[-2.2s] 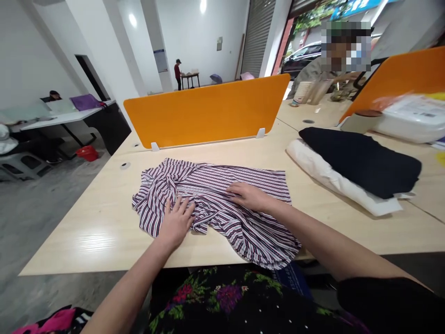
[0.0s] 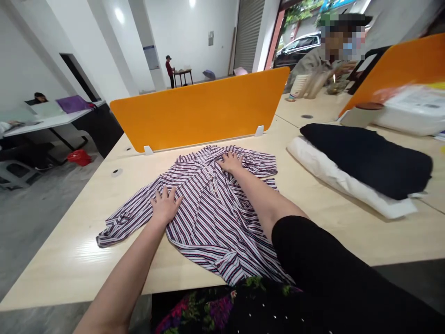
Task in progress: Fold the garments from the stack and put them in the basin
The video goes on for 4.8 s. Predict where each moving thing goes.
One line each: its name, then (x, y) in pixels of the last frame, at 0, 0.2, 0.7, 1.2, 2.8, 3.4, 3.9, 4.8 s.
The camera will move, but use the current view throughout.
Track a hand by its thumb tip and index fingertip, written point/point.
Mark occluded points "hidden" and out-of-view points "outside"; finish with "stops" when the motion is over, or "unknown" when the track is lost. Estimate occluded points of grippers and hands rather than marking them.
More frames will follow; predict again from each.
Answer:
striped button-up shirt: (207, 206) (209, 207) (207, 209) (201, 204) (201, 223) (204, 222) stops
left hand: (181, 196)/(174, 187) (160, 190)/(157, 183) (171, 200)/(165, 189) (174, 228)/(179, 218) unknown
right hand: (217, 159)/(222, 155) (225, 168)/(223, 162) (232, 180)/(230, 170) (247, 190)/(240, 184) (253, 217)/(247, 199) (271, 199)/(266, 190) (269, 158)/(265, 160) unknown

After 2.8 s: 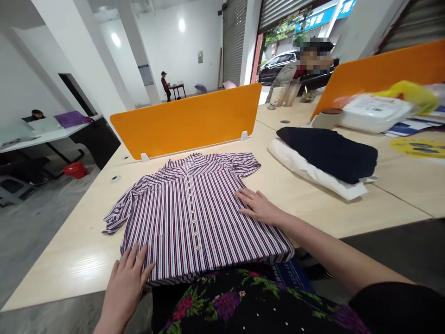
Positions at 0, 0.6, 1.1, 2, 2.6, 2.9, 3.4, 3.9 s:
right hand: (240, 209)/(235, 195) (255, 192)/(251, 186) (253, 159)/(251, 161) unknown

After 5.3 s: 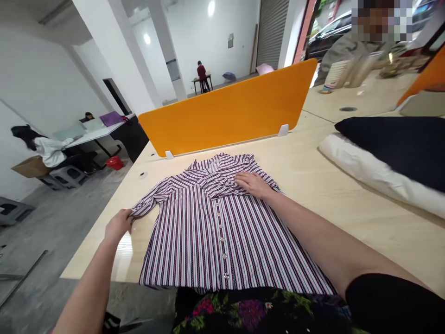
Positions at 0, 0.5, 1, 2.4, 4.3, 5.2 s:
left hand: (131, 214)/(133, 213) (140, 170)/(144, 168) unknown
right hand: (236, 180)/(232, 179) (239, 185)/(232, 180) (239, 181)/(234, 181) (235, 176)/(236, 166) (444, 281)/(429, 286) (383, 297)/(350, 271)

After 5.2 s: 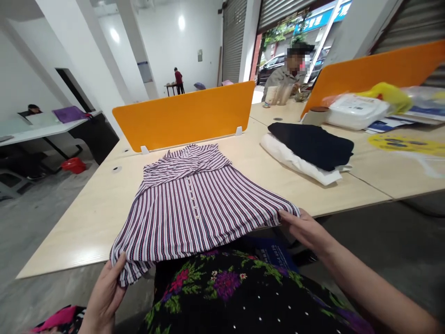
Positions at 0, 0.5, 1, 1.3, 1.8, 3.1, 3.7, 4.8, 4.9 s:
striped button-up shirt: (194, 197) (191, 200) (188, 175) (184, 173) (192, 201) (190, 204) stops
right hand: (279, 212)/(269, 208) (264, 171)/(258, 175) (223, 152)/(223, 154) (229, 177)/(222, 172) (261, 200)/(245, 197) (194, 173)/(191, 166) (197, 170)/(194, 167) (188, 166)/(187, 167) (187, 164)/(184, 165)

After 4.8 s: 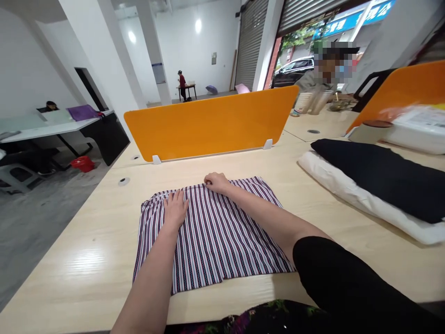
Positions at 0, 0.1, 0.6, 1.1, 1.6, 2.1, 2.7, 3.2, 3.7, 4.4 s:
striped button-up shirt: (207, 236) (206, 236) (209, 240) (210, 239) (210, 236) (206, 232) (207, 233) (212, 232) (207, 233) (176, 241)
left hand: (187, 199)/(183, 192) (179, 198)/(179, 194) (143, 201)/(142, 203) (159, 195)/(157, 195) (166, 202)/(164, 193) (199, 204)/(194, 192) (209, 212)/(203, 198) (208, 212)/(204, 199) (305, 268)/(284, 247) unknown
right hand: (207, 184)/(205, 184) (207, 182)/(202, 182) (194, 203)/(190, 202) (194, 201)/(189, 197) (218, 188)/(215, 181) (233, 180)/(230, 182) (224, 190)/(220, 182) (268, 208)/(277, 209) (253, 195)/(259, 189) (161, 191)/(160, 191)

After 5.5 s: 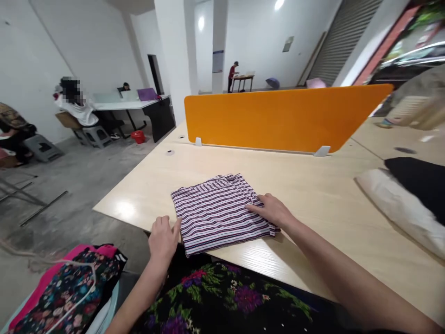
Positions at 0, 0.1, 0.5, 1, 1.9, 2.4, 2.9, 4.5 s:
striped button-up shirt: (219, 214) (216, 213) (207, 223) (150, 263) (51, 331) hidden hidden hidden
dark navy garment: (421, 186) (421, 186) (421, 186) (421, 186) (421, 186) (421, 186) outside (237, 211)
left hand: (176, 219)/(167, 220) (174, 220)/(165, 219) (169, 235)/(166, 244) (126, 283)/(133, 258) (50, 333)/(45, 324) unknown
right hand: (246, 204)/(254, 202) (242, 206)/(249, 202) (230, 220)/(223, 211) (159, 251)/(157, 244) (138, 286)/(129, 283) (259, 225)/(258, 222) outside (210, 272)/(211, 278)

